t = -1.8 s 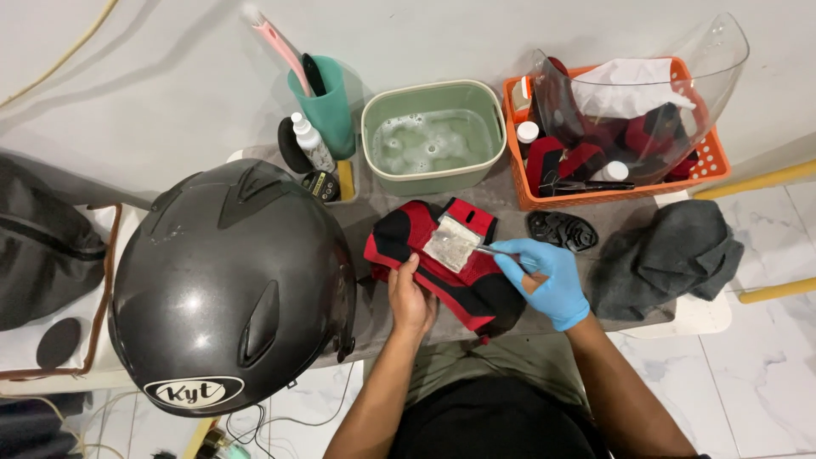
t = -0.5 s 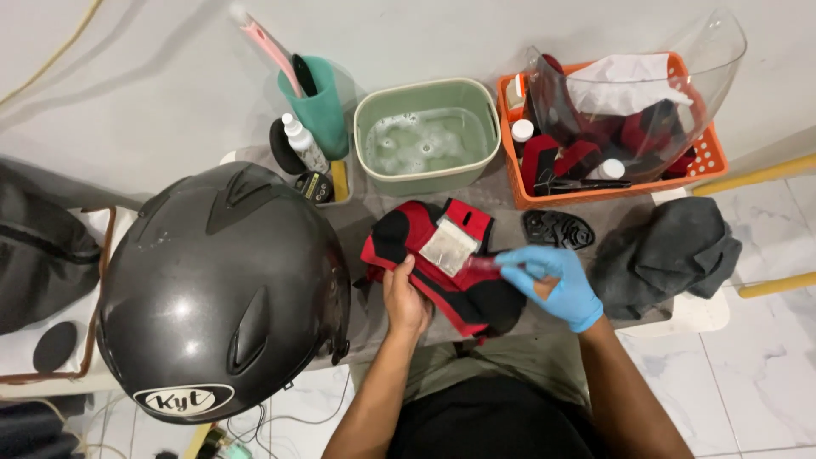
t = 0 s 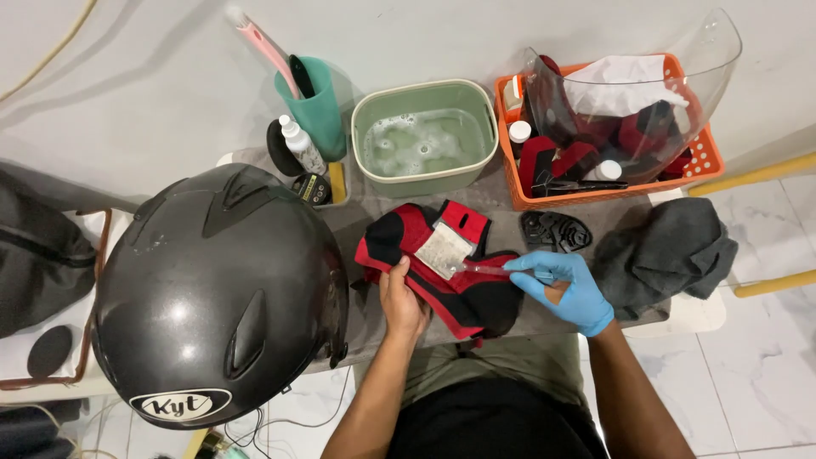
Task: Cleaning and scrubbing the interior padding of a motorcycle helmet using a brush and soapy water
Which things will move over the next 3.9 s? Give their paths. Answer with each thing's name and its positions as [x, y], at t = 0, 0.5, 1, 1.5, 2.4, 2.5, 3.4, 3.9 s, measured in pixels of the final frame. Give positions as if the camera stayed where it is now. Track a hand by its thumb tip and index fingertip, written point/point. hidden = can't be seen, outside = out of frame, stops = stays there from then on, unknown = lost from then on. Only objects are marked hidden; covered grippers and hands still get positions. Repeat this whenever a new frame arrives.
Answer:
clear toothbrush: [497, 270] [493, 258] [480, 251] [483, 250] [495, 260] [485, 252] stops
right hand: [503, 271]/[504, 257] [501, 263]/[496, 248] [484, 264]/[485, 254] [482, 265]/[486, 254] [491, 263]/[491, 256] [489, 257]/[490, 251] [491, 257]/[486, 250] [479, 262]/[485, 252]

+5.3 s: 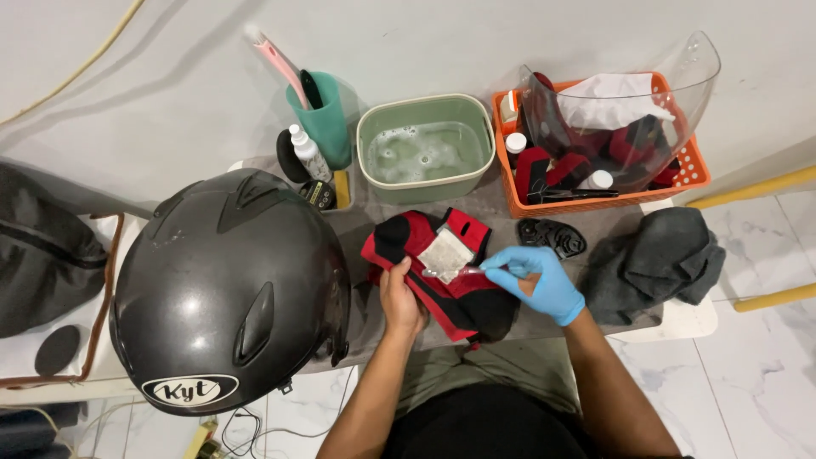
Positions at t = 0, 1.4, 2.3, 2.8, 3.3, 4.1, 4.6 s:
clear toothbrush: [472, 270] [478, 250] [482, 261] [487, 245] [483, 265] [492, 249] [490, 260]
left hand: [400, 260]/[403, 260] [413, 236]/[408, 238] [421, 242]/[422, 251] [419, 240]/[421, 252] [418, 242]/[419, 254] [412, 238]/[411, 246] [401, 241]/[397, 243]
right hand: [487, 268]/[485, 262] [487, 252]/[487, 248] [485, 258]/[486, 251] [494, 252]/[494, 246] [488, 260]/[487, 253] [496, 251]/[496, 247] [504, 251]/[501, 251]

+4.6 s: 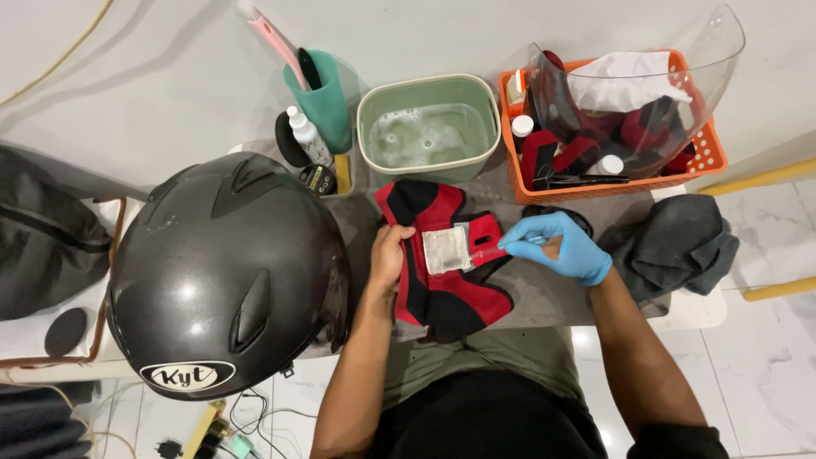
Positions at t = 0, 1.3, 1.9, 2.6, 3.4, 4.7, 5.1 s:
red and black helmet liner: [440, 258] [427, 257] [442, 263] [448, 266] [453, 268] [434, 259] [431, 261]
clear toothbrush: [495, 250] [490, 249] [480, 258] [487, 253] [498, 258] [496, 245] [491, 262]
left hand: [404, 228]/[401, 230] [392, 232]/[399, 229] [411, 231]/[411, 231] [419, 234]/[418, 237] [419, 233]/[419, 237] [398, 231]/[399, 231] [399, 233]/[408, 229]
right hand: [510, 240]/[507, 240] [501, 240]/[507, 245] [490, 247]/[490, 245] [494, 244]/[496, 244] [497, 248]/[497, 248] [516, 235]/[510, 237] [501, 245]/[500, 246]

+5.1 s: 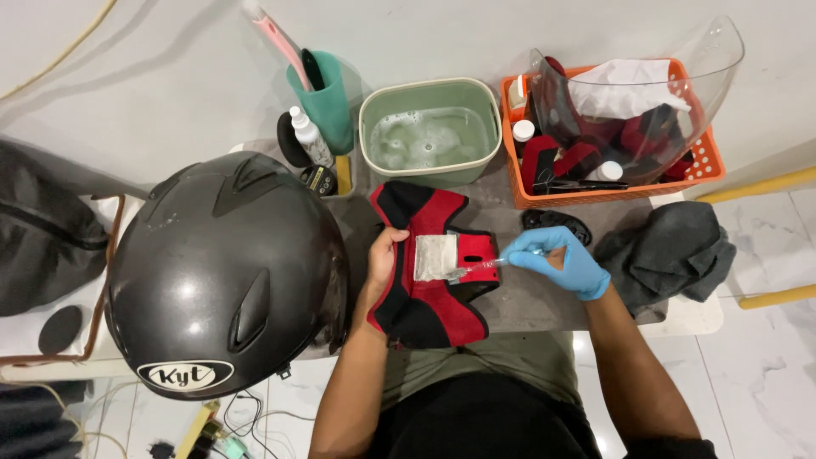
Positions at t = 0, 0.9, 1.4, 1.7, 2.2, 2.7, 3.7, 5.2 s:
red and black helmet liner: [431, 263] [441, 264] [447, 264] [445, 266] [449, 265] [452, 270] [449, 266] [423, 263]
clear toothbrush: [492, 264] [485, 234] [486, 240] [482, 261] [487, 242] [496, 254] [492, 256] [488, 254]
left hand: [399, 234]/[408, 230] [400, 238]/[407, 232] [408, 233]/[407, 238] [412, 234]/[410, 240] [416, 234]/[416, 238] [421, 238]/[420, 246] [418, 234]/[420, 239] [386, 234]/[396, 229]

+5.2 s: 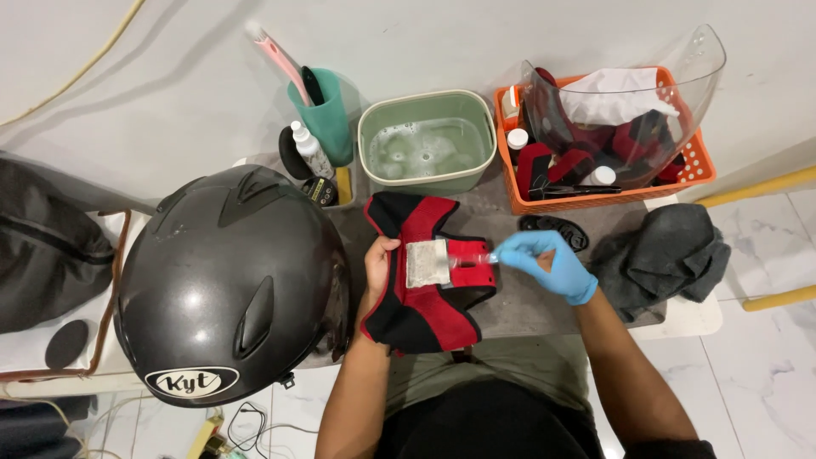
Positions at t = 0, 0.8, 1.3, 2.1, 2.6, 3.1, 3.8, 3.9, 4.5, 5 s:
red and black helmet liner: [425, 270] [430, 274] [446, 266] [449, 266] [450, 269] stops
clear toothbrush: [487, 259] [487, 269] [457, 141] [474, 157] [489, 244] [490, 252] [488, 271] [490, 248] [491, 253] [483, 264]
left hand: [387, 242]/[397, 237] [388, 245]/[398, 240] [409, 247]/[418, 238] [413, 240]/[422, 235] [413, 240]/[419, 240] [420, 240]/[423, 246] [422, 238]/[423, 240] [421, 237]/[423, 239] [414, 237]/[415, 244] [415, 238]/[415, 242]
right hand: [492, 258]/[490, 257] [488, 255]/[488, 255] [474, 144]/[477, 138] [496, 180]/[494, 167] [507, 238]/[497, 226] [507, 264]/[503, 265] [491, 266]/[490, 259] [490, 264]/[489, 256] [494, 263]/[492, 258] [489, 269]/[487, 264]

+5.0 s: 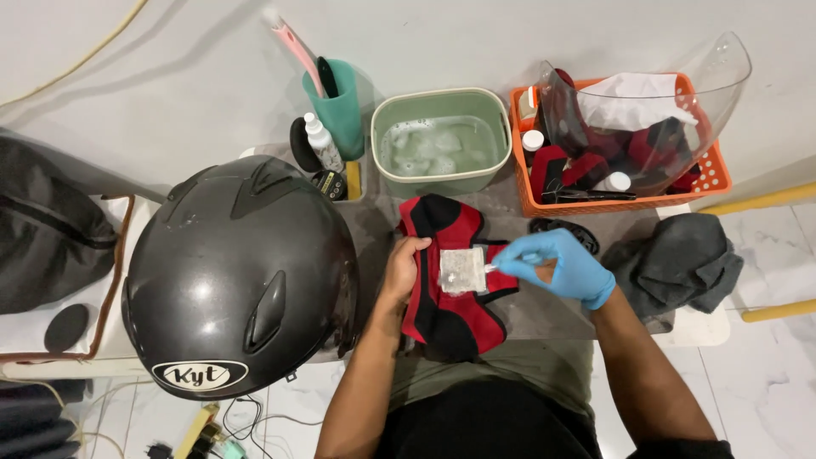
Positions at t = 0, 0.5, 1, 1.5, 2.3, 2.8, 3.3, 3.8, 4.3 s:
red and black helmet liner: [454, 277] [444, 271] [432, 271] [427, 272] [430, 274] [446, 277] [447, 277] [442, 273] [431, 270]
clear toothbrush: [491, 268] [502, 255] [495, 259] [488, 269] [489, 271] [489, 256] [496, 267] [491, 265] [495, 260]
left hand: [420, 238]/[419, 242] [406, 239]/[412, 235] [403, 234]/[416, 227] [403, 233]/[416, 227] [404, 236]/[418, 231] [408, 242]/[418, 237] [413, 241]/[422, 236] [406, 240]/[415, 234] [397, 238]/[408, 231]
right hand: [496, 273]/[495, 268] [512, 257]/[509, 252] [500, 267]/[499, 260] [498, 263]/[498, 256] [490, 263]/[490, 255] [488, 269]/[489, 270] [499, 268]/[500, 266] stops

